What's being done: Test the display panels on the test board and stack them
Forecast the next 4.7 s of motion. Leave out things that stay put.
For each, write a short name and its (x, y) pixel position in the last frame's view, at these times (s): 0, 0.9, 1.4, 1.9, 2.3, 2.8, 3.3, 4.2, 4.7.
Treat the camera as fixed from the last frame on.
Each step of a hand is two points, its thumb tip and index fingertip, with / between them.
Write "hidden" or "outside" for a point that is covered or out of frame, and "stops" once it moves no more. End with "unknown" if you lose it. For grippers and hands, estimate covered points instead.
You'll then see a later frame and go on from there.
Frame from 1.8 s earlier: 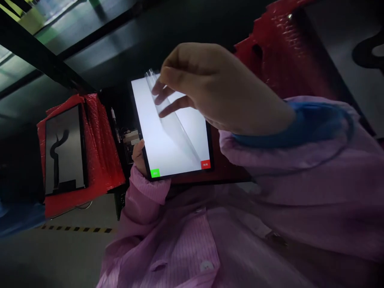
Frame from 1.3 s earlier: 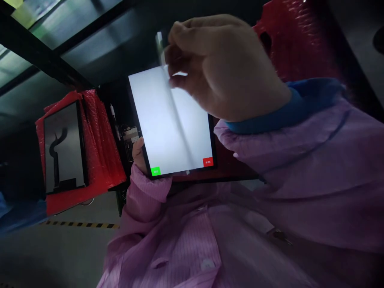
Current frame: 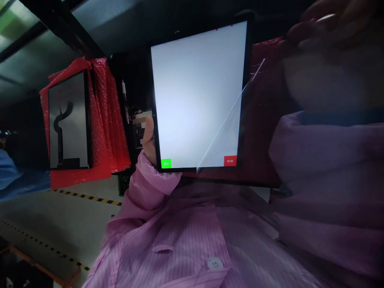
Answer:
display panel with black ribbon cable: (200, 100) (178, 115) (189, 115) (210, 111) (237, 115) (228, 117) (228, 129) (217, 113) (212, 113)
left hand: (140, 118)/(171, 114) (182, 114)/(174, 107) unknown

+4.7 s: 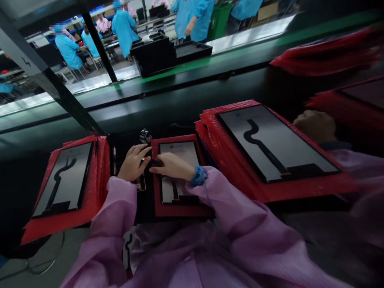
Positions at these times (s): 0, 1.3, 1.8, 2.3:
left hand: (148, 158)/(151, 151) (144, 168)/(145, 171) stops
right hand: (151, 170)/(158, 168) (147, 173)/(146, 172) stops

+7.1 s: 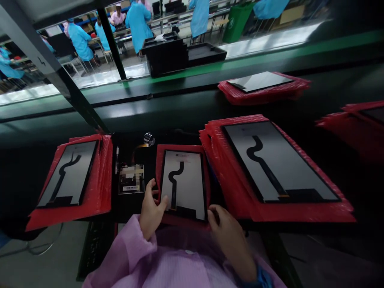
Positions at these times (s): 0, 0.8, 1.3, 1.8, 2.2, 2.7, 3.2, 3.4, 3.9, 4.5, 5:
display panel with black ribbon cable: (183, 184) (143, 179) (69, 180) (72, 177) (72, 177) (62, 172) stops
red bubble-wrap sleeve: (183, 186) (147, 195) (74, 187) (76, 183) (76, 183) (63, 179) stops
left hand: (164, 196)/(154, 180) (116, 203)/(105, 176) (48, 194)/(49, 178) (49, 191)/(49, 183) (45, 197)/(44, 186) (139, 214)/(153, 205) (184, 201)/(192, 199) (185, 184)/(192, 185) (188, 135)/(191, 131) (182, 122)/(180, 121) (179, 114)/(175, 112)

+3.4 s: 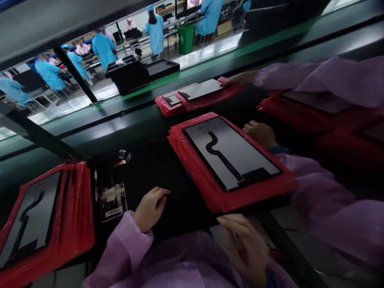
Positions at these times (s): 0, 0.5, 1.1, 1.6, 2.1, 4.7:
dark marker pen: hidden hidden hidden hidden (218, 100) (236, 86)
left hand: (165, 196)/(173, 194) (160, 146)/(163, 142) (155, 134)/(153, 133) (150, 128)/(147, 127) (213, 88)/(215, 91) (227, 88)/(223, 80)
right hand: (224, 229)/(215, 226) (180, 209)/(173, 203) (180, 208)/(172, 204) stops

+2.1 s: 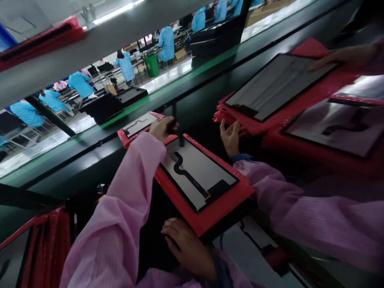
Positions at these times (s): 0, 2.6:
dark marker pen: (178, 126) (187, 116)
left hand: (171, 118)/(173, 120) (180, 118)/(175, 112)

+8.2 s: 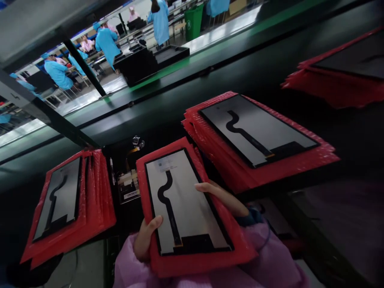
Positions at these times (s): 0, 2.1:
red bubble-wrap sleeve: (189, 210) (183, 190)
left hand: (160, 214)/(160, 210) (166, 220)/(164, 208)

